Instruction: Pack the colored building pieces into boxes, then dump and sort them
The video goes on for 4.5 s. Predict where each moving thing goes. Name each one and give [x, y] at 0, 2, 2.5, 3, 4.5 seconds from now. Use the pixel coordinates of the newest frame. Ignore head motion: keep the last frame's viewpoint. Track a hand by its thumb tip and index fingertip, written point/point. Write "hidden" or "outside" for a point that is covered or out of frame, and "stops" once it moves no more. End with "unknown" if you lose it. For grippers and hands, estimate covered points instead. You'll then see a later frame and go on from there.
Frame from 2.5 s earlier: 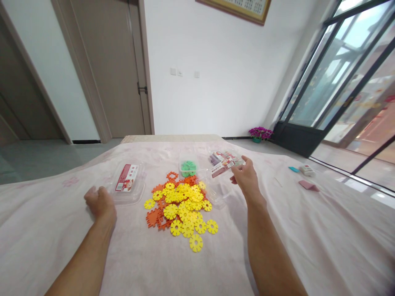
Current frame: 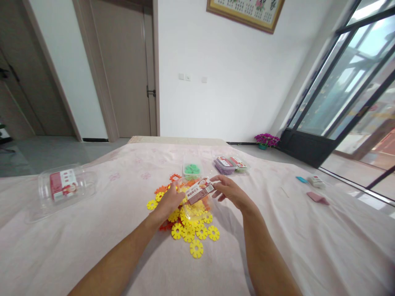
clear clamshell box with white-backed label: [197, 198] [125, 177] stops
clear tub of green pieces: [192, 169] [192, 169] [192, 169] [196, 172] [207, 173]
pile of yellow snowflake pieces: [190, 220] [190, 220] [190, 220] [184, 206] [185, 203]
pile of orange building pieces: [170, 210] [170, 210] [170, 210] [162, 213] [181, 191]
left hand: [185, 195]/[182, 184] [118, 182]/[106, 178] [139, 192]/[136, 188] [207, 246]/[205, 216] [178, 212]/[182, 201]
right hand: [213, 185]/[211, 182] [200, 189]/[194, 182] [202, 176]/[203, 173] [205, 170]/[209, 175] [226, 170]/[225, 169]

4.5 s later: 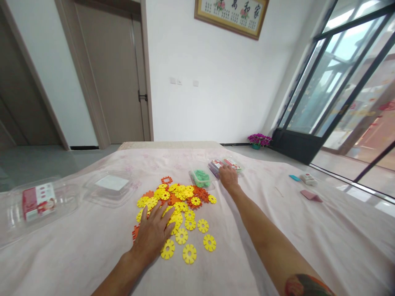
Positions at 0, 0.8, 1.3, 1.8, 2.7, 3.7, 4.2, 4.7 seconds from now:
clear clamshell box for purple pieces: [220, 168] [171, 203] [159, 200] [148, 195] [158, 204] [160, 205] [160, 204] [162, 202]
pile of yellow snowflake pieces: [175, 214] [164, 242] stops
pile of orange building pieces: [172, 200] [161, 236] stops
bunch of purple building pieces: [217, 170] [170, 212] [153, 205] [149, 199] [157, 207] [158, 208] [160, 208] [161, 205]
left hand: [170, 223]/[175, 210] [157, 209]/[164, 188] [165, 210]/[148, 189] [145, 197]/[138, 188] [147, 195]/[147, 189] [169, 214]/[157, 187] [169, 212]/[156, 186] [166, 214]/[162, 196]
right hand: [220, 173]/[219, 172] [200, 204]/[195, 201] [174, 199]/[172, 192] [177, 201]/[175, 187] [170, 204]/[170, 202] [167, 206]/[169, 211] [175, 207]/[172, 205] [176, 204]/[174, 204]

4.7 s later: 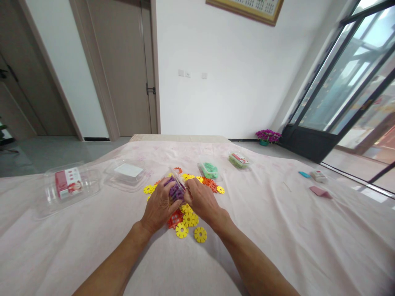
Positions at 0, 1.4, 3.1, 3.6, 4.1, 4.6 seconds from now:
clear clamshell box for purple pieces: [177, 188] [181, 189] [184, 180] [186, 178] [181, 177] [183, 181]
bunch of purple building pieces: [176, 191] [175, 190] [174, 182] [183, 194] stops
left hand: [179, 200]/[176, 183] [176, 202]/[173, 208] [174, 182]/[164, 165] [176, 184]/[164, 167] [163, 171]/[151, 165] [167, 173]/[168, 173]
right hand: [188, 191]/[186, 191] [198, 178]/[198, 181] [207, 178]/[202, 176] [214, 177]/[210, 174] [206, 170]/[201, 167] [213, 166]/[204, 163]

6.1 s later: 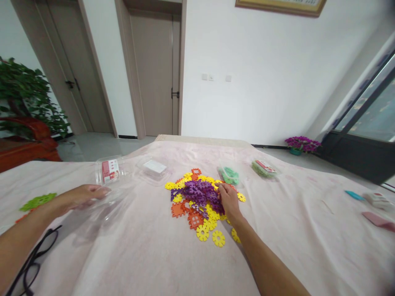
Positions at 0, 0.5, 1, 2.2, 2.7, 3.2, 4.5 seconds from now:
clear clamshell box with red label: [110, 171] [110, 171] [110, 171] hidden hidden [103, 168] [103, 168]
clear clamshell box for purple pieces: hidden [109, 201] [101, 205] [93, 192] stops
clear tub of green pieces: [229, 175] [229, 175] [229, 175] [229, 175] [229, 175] [229, 175] [237, 174]
bunch of purple building pieces: [201, 194] [201, 194] [201, 194] [201, 194] [201, 194] [201, 194] [214, 195]
right hand: [219, 185]/[215, 186] [222, 186]/[217, 185] [222, 186]/[217, 186] [221, 187]/[216, 188] [221, 187]/[217, 187] [239, 184]/[238, 179] [233, 184]/[236, 187]

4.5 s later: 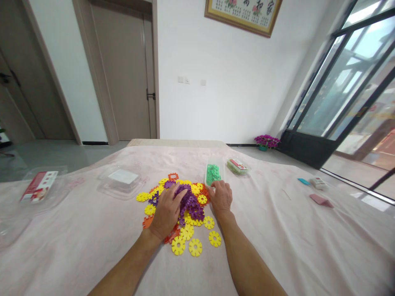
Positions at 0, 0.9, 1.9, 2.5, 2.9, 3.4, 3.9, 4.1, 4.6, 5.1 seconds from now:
clear tub of green pieces: [214, 174] [190, 186] [186, 189] [194, 224] [194, 220] [174, 193] [174, 193] [175, 193] [176, 193] [180, 193]
bunch of purple building pieces: [186, 202] [181, 217] stops
left hand: [176, 201]/[185, 189] [182, 201]/[172, 180] [171, 192]/[171, 183] [185, 208]/[185, 184] [187, 215]/[186, 184] [184, 197]/[166, 176] [185, 200]/[167, 179] [182, 198]/[164, 179] [179, 199]/[161, 180] [182, 201]/[165, 181]
right hand: [209, 185]/[212, 188] [197, 186]/[198, 189] [203, 178]/[201, 171] [194, 185]/[193, 183] [189, 184]/[187, 182] [180, 192]/[178, 194] [183, 190]/[177, 184] [184, 190]/[180, 182] [187, 190]/[181, 185] [193, 185]/[191, 191]

